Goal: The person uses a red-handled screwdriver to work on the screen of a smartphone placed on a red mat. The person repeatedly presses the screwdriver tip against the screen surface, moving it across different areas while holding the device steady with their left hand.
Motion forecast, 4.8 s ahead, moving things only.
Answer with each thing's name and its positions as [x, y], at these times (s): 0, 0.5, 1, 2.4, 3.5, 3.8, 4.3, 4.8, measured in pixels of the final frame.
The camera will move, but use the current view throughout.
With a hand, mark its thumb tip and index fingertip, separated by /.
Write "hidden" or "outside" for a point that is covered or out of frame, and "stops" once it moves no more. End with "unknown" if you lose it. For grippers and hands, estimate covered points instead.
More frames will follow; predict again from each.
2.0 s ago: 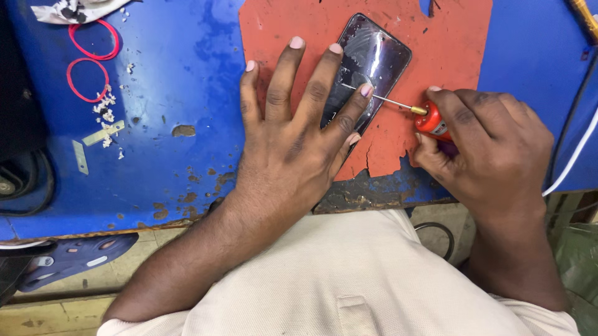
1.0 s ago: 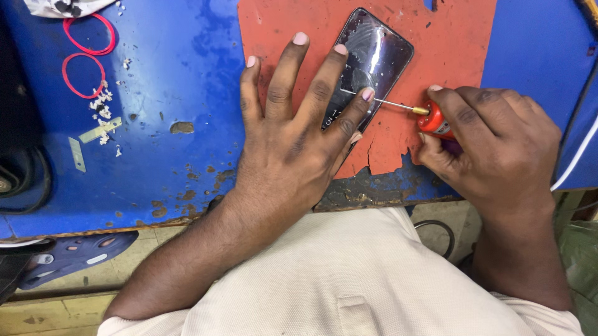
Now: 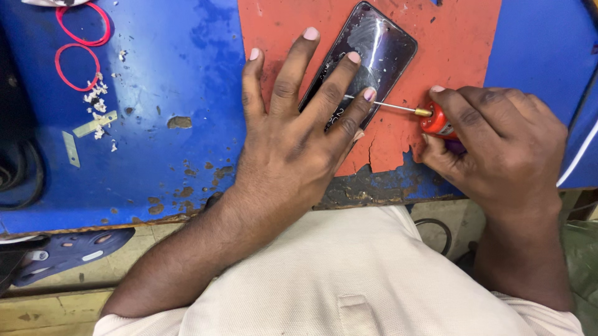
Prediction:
red-handled screwdriver: [435, 120] [435, 122] [434, 124] [434, 127] [410, 187] [492, 159] [439, 111] [434, 110]
left hand: [351, 132]/[359, 99] [349, 134]/[358, 102] [348, 134]/[361, 99] [355, 139]/[356, 105] [328, 200]/[325, 190] [239, 219]/[223, 227] [335, 132]/[344, 65] [354, 131]/[368, 71]
right hand: [426, 122]/[439, 92] [422, 124]/[439, 94] [418, 125]/[437, 96] [417, 128]/[435, 99] [411, 182]/[413, 155] [481, 154]/[503, 135] [443, 129]/[447, 92] [433, 128]/[441, 90]

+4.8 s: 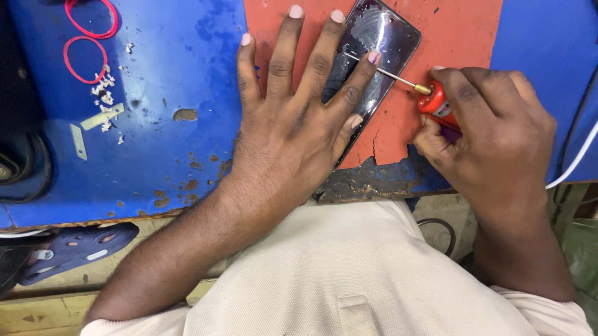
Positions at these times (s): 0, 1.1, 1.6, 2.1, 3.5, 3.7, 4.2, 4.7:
red-handled screwdriver: [435, 100] [436, 104] [436, 109] [435, 110] [432, 111] [432, 111] [433, 112] [433, 117]
left hand: [354, 121]/[368, 60] [355, 123]/[370, 64] [352, 124]/[368, 69] [350, 125]/[362, 75] [347, 126]/[359, 81] [344, 128]/[361, 78] [347, 129]/[361, 84] [346, 131]/[359, 88]
right hand: [434, 118]/[442, 78] [430, 121]/[443, 84] [429, 126]/[439, 81] [429, 124]/[439, 81] [426, 124]/[433, 84] [425, 123]/[435, 86] [431, 126]/[436, 87] [431, 131]/[432, 88]

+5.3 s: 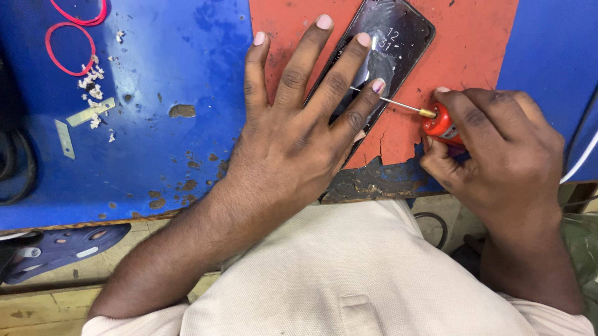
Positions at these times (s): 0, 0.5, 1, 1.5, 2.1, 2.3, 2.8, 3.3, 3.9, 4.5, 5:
red-handled screwdriver: [440, 121] [439, 124] [440, 123] [438, 128] [438, 132] [455, 114] [440, 107] [441, 107] [442, 109] [443, 110] [440, 115]
left hand: [354, 137]/[373, 88] [357, 138]/[367, 98] [355, 139]/[372, 93] [356, 139]/[367, 98] [362, 147]/[374, 104] [352, 133]/[371, 75] [372, 130]/[384, 59] [368, 130]/[384, 61] [369, 128]/[384, 61] [369, 128]/[381, 57] [368, 131]/[375, 70]
right hand: [432, 133]/[441, 92] [435, 135]/[442, 94] [435, 136]/[441, 92] [435, 140]/[440, 97] [437, 148]/[443, 103] [443, 131]/[460, 91] [438, 129]/[453, 87] [440, 130]/[450, 86] [444, 131]/[451, 87] [440, 132]/[453, 87] [430, 132]/[447, 93]

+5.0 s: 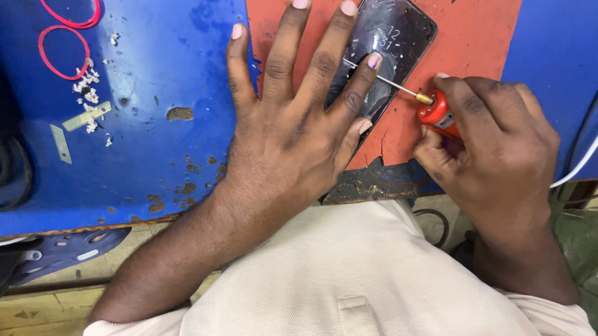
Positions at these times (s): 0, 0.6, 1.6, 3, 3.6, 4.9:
left hand: [364, 126]/[370, 64] [361, 129]/[364, 67] [361, 121]/[369, 58] [361, 123]/[370, 63] [359, 123]/[368, 64] [348, 130]/[365, 67]

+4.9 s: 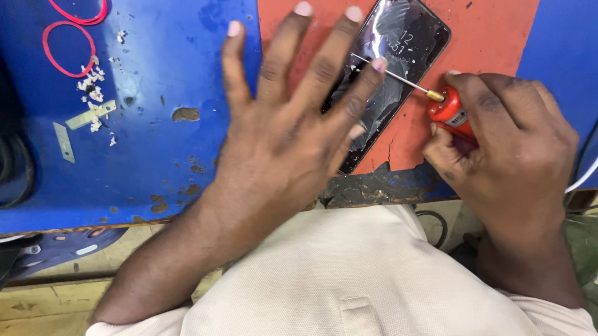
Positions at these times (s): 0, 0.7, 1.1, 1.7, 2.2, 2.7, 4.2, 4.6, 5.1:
red-handled screwdriver: [448, 107] [445, 112] [447, 110] [444, 113] [442, 112] [443, 110] [446, 107] [444, 110] [439, 116]
left hand: [354, 130]/[374, 66] [367, 145]/[382, 76] [368, 144]/[385, 73] [365, 146]/[379, 78] [366, 145]/[377, 79] [366, 144]/[379, 73] [373, 132]/[382, 56] [370, 134]/[376, 62] [369, 142]/[373, 81]
right hand: [435, 130]/[457, 87] [437, 130]/[453, 89] [435, 126]/[455, 88] [436, 127]/[453, 89] [435, 125]/[452, 88] [435, 129]/[453, 86] [441, 131]/[456, 87] [433, 133]/[453, 84] [429, 134]/[445, 87]

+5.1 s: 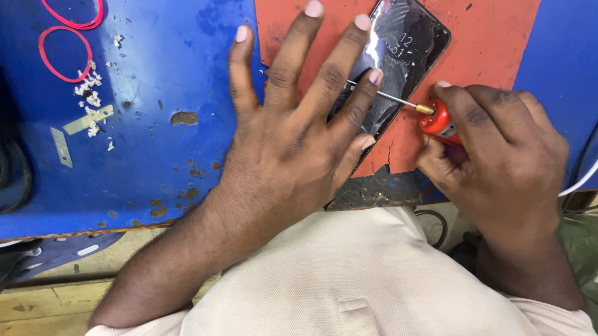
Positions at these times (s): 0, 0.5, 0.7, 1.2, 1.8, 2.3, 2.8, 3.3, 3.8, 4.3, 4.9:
red-handled screwdriver: [436, 119] [436, 120] [435, 120] [441, 122] [443, 123] [442, 126] stops
left hand: [366, 145]/[370, 83] [361, 149]/[380, 87] [361, 147]/[379, 92] stops
right hand: [426, 136]/[442, 90] [425, 134]/[440, 91] [426, 134]/[441, 94] [433, 139]/[446, 94] [431, 142]/[447, 95] [434, 138]/[446, 95] [436, 139]/[449, 96] [435, 142]/[448, 98] stops

